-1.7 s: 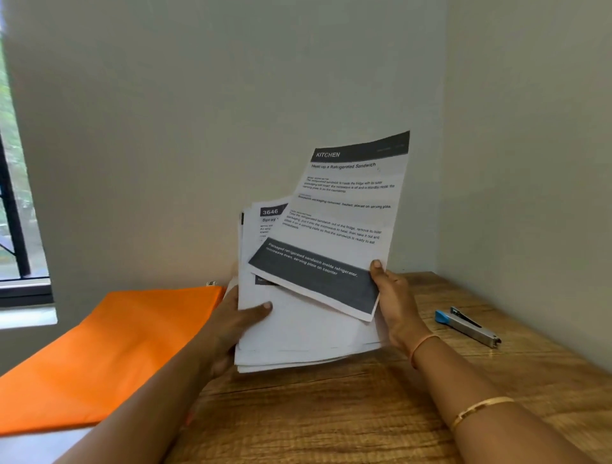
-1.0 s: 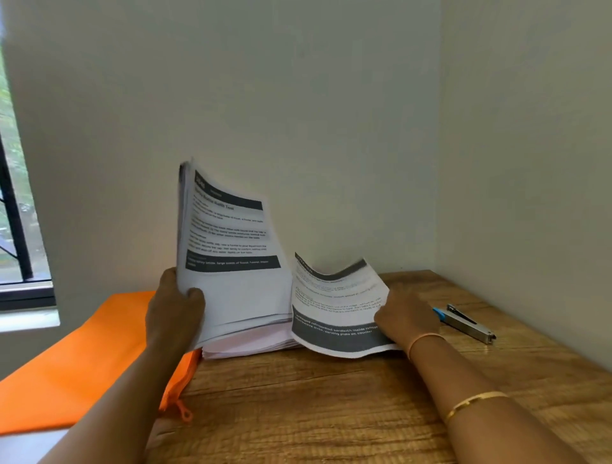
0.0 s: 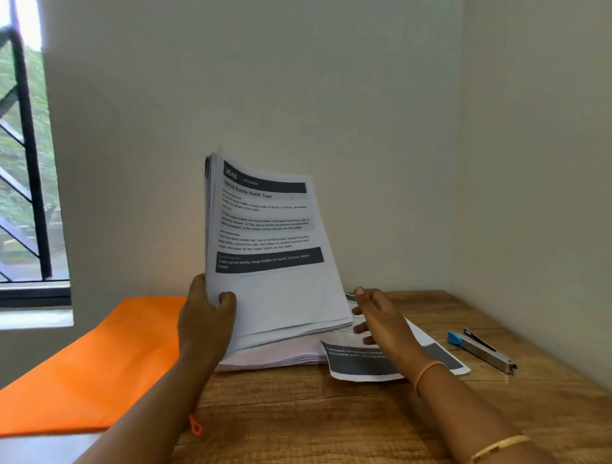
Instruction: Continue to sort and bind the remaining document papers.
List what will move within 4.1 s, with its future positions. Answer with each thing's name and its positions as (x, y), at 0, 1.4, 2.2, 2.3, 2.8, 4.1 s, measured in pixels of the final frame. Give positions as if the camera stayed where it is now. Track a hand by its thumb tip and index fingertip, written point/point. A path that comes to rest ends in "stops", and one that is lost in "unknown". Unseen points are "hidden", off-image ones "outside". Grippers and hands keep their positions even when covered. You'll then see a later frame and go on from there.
stack of printed papers: (272, 255) (244, 265) (256, 271) (268, 270) (297, 273) (234, 268)
spray bottle refill sheet 3646: (274, 254) (345, 297) (367, 333) (367, 337) (367, 337) hidden
egg rack sheet 3782: hidden (247, 263) (257, 268) (270, 266) (302, 271) (373, 330)
left hand: (223, 291)/(218, 276) (207, 286)/(204, 285) (204, 289)/(198, 289) (214, 287)/(208, 287) (247, 287)/(241, 287) (192, 288)/(184, 303)
right hand: (358, 287)/(352, 295) (414, 312)/(406, 315) (400, 308)/(403, 316) (379, 289)/(375, 312) (351, 299)/(345, 298) (429, 322)/(425, 328)

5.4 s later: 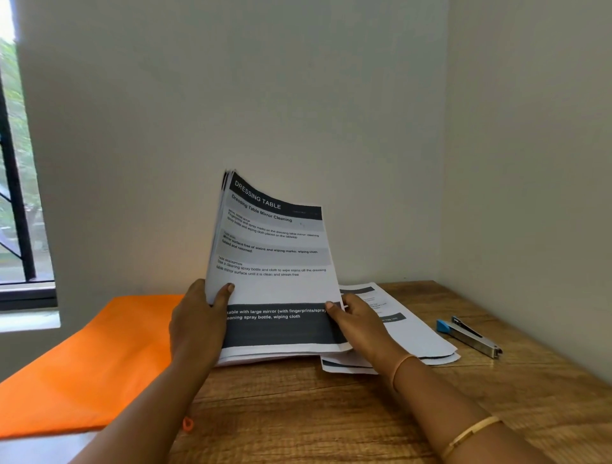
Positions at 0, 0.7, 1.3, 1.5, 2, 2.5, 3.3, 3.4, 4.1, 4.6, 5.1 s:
stack of printed papers: (277, 271) (281, 271) (269, 274) (225, 264) (232, 266) (254, 270) (264, 244) (267, 241) (275, 255) (267, 259) (266, 258)
dressing table mirror cleaning sheet: (279, 268) (283, 269) (291, 264) (296, 265) (308, 286) (369, 320) (403, 323) stops
living room wall decorations sheet: hidden hidden hidden (226, 245) (232, 261) (256, 268) (266, 242) (269, 239) (277, 252) (270, 256) (268, 256)
left hand: (225, 280)/(217, 292) (229, 279)/(224, 290) (217, 277)/(223, 297) (222, 277)/(224, 295) (221, 282)/(213, 291) (209, 284)/(197, 294) (216, 269)/(206, 274) (221, 267)/(209, 270) (231, 272)/(218, 276) (226, 277)/(216, 280) (224, 277)/(213, 279)
right hand: (326, 297)/(327, 302) (337, 299)/(340, 317) (356, 294)/(349, 313) (360, 292)/(353, 310) (377, 300)/(369, 303) (421, 310)/(422, 314) (334, 281)/(330, 291) (331, 285)/(333, 294) (343, 292)/(347, 304) (346, 286)/(342, 290) (325, 292)/(335, 256)

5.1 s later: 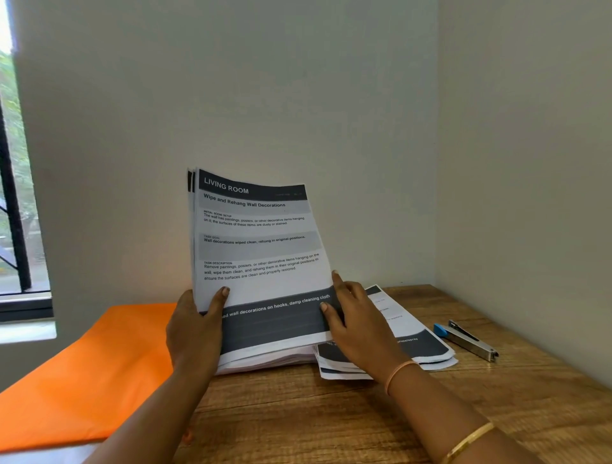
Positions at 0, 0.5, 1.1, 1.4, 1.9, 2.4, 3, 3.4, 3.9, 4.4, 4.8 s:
stack of printed papers: (263, 265) (270, 266) (260, 270) (221, 268) (251, 269) (246, 266) (186, 259) (209, 256) (232, 258) (278, 256) (279, 261)
living room wall decorations sheet: (265, 263) (272, 263) (269, 261) (301, 247) (358, 246) (354, 246) (337, 267) (258, 359) (248, 391) stops
dressing table disinfect metal tools sheet: hidden hidden hidden (221, 258) (254, 266) (248, 264) (190, 257) (212, 254) (233, 256) (279, 257) (290, 259)
left hand: (222, 285)/(211, 287) (226, 285)/(217, 288) (224, 285)/(218, 286) (224, 286)/(219, 291) (211, 287)/(203, 295) (205, 284)/(197, 294) (166, 287)/(157, 300) (176, 282)/(166, 290) (191, 280)/(178, 286) (231, 279)/(216, 278) (221, 275)/(229, 285)
right hand: (322, 299)/(332, 262) (329, 298)/(328, 301) (331, 299)/(328, 297) (365, 286)/(358, 296) (412, 301)/(401, 295) (405, 303)/(395, 297) (391, 307)/(382, 305) (335, 331)/(325, 331) (341, 288)/(339, 317) (343, 281)/(340, 295) (354, 284)/(349, 299)

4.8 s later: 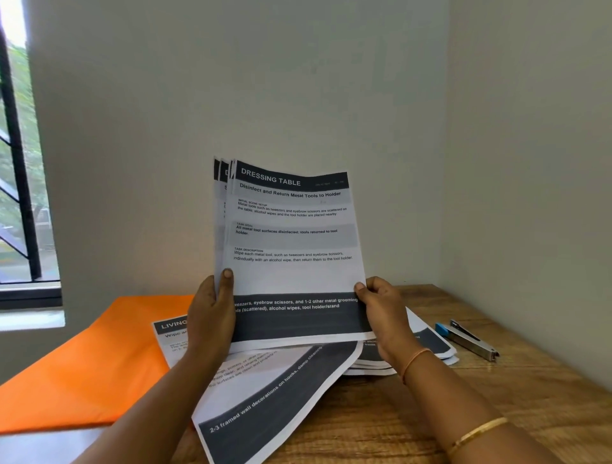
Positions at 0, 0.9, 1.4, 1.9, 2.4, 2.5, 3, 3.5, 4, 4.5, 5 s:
stack of printed papers: (285, 256) (215, 257) (140, 254) (138, 257) (194, 259) (199, 256) (248, 251) (264, 260) (215, 266) stops
dressing table disinfect metal tools sheet: (296, 255) (301, 267) (308, 309) (286, 347) (246, 380) (247, 378) (258, 393) stops
dressing table powder compact sheet: hidden (219, 252) (146, 252) (144, 254) (198, 257) (203, 253) (252, 249) (273, 257) (290, 255) (298, 262) (310, 267)
left hand: (228, 269)/(235, 279) (186, 277)/(190, 284) (96, 292)/(95, 300) (98, 300)/(97, 308) (137, 288)/(137, 297) (140, 287)/(141, 294) (184, 277)/(186, 285) (204, 279)/(205, 283) (203, 284)/(203, 288) (216, 283)/(210, 289) (203, 286)/(194, 287)
right hand: (358, 281)/(353, 296) (372, 284)/(366, 284) (382, 297)/(376, 308) (357, 305)/(354, 321) (303, 324)/(308, 315) (306, 324)/(311, 315) (321, 286)/(327, 280) (334, 290)/(340, 305) (355, 282)/(347, 303) (360, 280)/(361, 282) (372, 281)/(366, 300)

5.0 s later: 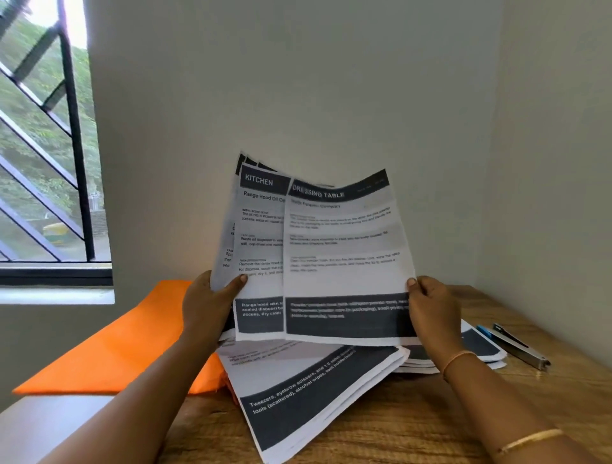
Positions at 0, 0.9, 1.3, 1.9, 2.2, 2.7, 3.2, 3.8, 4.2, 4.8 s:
stack of printed papers: (258, 256) (178, 246) (244, 241) (295, 249) (298, 250) (232, 252) (191, 255) (218, 244) (239, 240) (287, 248)
dressing table powder compact sheet: (349, 260) (342, 329) (295, 360) (304, 378) (304, 378) (304, 378) (304, 378) (304, 378) hidden hidden
kitchen range hood sheet: (263, 254) (175, 244) (244, 241) (303, 245) (305, 248) (328, 266) (325, 306) (295, 359) (295, 364) (302, 387)
dressing table nail polish sheet: hidden hidden hidden hidden hidden (236, 248) (193, 253) (220, 242) (241, 239) (303, 250)
left hand: (245, 274)/(236, 274) (162, 276)/(152, 288) (202, 267)/(191, 272) (252, 270)/(242, 266) (250, 269)/(245, 270) (206, 273)/(205, 280) (156, 286)/(153, 295) (173, 273)/(173, 285) (188, 267)/(183, 273) (231, 267)/(226, 271)
right hand: (412, 278)/(405, 297) (402, 301)/(393, 300) (351, 305)/(349, 303) (374, 274)/(376, 280) (379, 279)/(379, 284) (399, 283)/(390, 292) (394, 306)/(385, 310) (366, 314)/(362, 322) (354, 316)/(359, 320) (357, 292)/(359, 313)

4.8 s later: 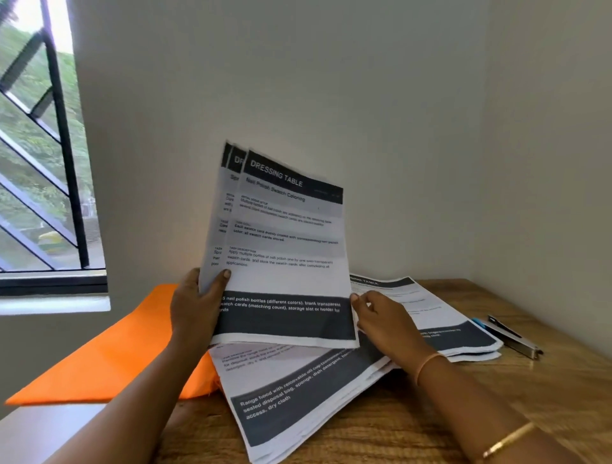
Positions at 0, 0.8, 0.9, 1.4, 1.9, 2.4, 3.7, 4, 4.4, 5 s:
stack of printed papers: (279, 249) (293, 263) (293, 264) (254, 264) (273, 263) (278, 256) (253, 258) (264, 259) (256, 268) (287, 279)
dressing table nail polish sheet: (289, 251) (309, 266) (309, 268) (342, 289) (402, 317) (454, 327) stops
dressing table spray cleaning sheet: hidden hidden hidden (256, 261) (276, 263) (281, 256) (337, 256) (365, 249) (343, 257) (298, 262)
left hand: (224, 269)/(220, 274) (242, 276)/(236, 278) (242, 276)/(236, 277) (237, 279)/(234, 281) (222, 281)/(224, 291) (228, 274)/(230, 281) (225, 273)/(240, 278) (225, 275)/(236, 284) (234, 273)/(245, 284) (258, 290)/(243, 278)
right hand: (351, 289)/(354, 311) (356, 305)/(362, 316) (356, 306)/(362, 316) (408, 292)/(406, 298) (461, 303)/(454, 312) (377, 264)/(378, 288) (400, 279)/(392, 282) (426, 280)/(416, 280) (404, 278)/(396, 283) (360, 275)/(354, 265)

